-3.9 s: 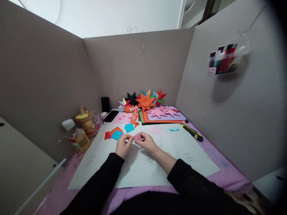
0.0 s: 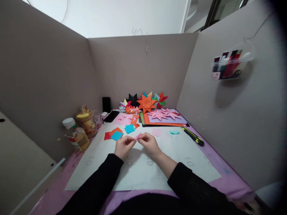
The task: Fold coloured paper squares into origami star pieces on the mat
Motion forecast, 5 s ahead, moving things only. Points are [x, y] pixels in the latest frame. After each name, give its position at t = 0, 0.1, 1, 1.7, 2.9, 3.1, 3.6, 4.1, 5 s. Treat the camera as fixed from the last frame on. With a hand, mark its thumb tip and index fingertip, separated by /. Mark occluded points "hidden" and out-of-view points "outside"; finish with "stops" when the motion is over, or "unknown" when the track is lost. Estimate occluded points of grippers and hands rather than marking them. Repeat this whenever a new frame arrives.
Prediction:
right hand: [139, 139]/[140, 140] [138, 139]/[140, 139] [138, 140]/[141, 136] [142, 136]/[146, 133] [139, 140]/[139, 143] [138, 142]/[140, 145] [139, 139]/[140, 142] [139, 140]/[140, 143] [141, 136]/[142, 140]

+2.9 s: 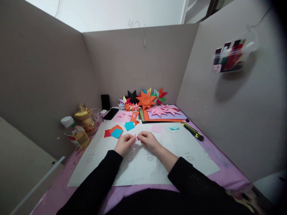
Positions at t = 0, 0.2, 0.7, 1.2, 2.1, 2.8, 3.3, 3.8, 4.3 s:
left hand: [136, 137]/[135, 141] [137, 138]/[136, 139] [136, 139]/[136, 139] [135, 136]/[134, 138] [136, 137]/[133, 134] [135, 139]/[132, 135] [136, 138]/[133, 135] [136, 137]/[133, 136] [132, 133]/[132, 130]

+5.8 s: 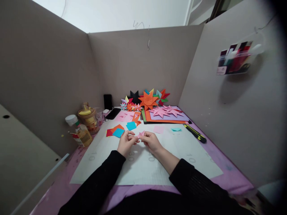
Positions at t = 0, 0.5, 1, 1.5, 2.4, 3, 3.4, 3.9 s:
folded pink paper: [140, 136] [138, 137] [138, 140] [140, 142] [139, 136] [139, 137] [139, 139] [137, 134]
left hand: [138, 137]/[134, 135] [136, 136]/[136, 138] [138, 138]/[137, 140] [138, 138]/[137, 138] [137, 137]/[136, 135] [136, 138]/[136, 134] [138, 137]/[136, 136] [134, 135]/[132, 134]
right hand: [140, 137]/[145, 140] [138, 140]/[141, 142] [140, 139]/[142, 142] [141, 138]/[142, 141] [142, 135]/[141, 132] [142, 138]/[140, 134] stops

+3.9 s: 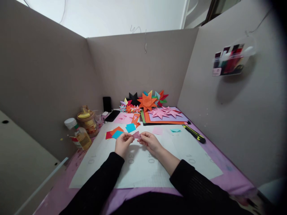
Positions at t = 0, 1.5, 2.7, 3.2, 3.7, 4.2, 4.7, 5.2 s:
left hand: [134, 137]/[131, 136] [138, 140]/[137, 138] [138, 140]/[136, 137] [138, 140]/[138, 140] [138, 139]/[138, 141] [138, 140]/[138, 142] [138, 140]/[138, 141] [135, 137]/[135, 139]

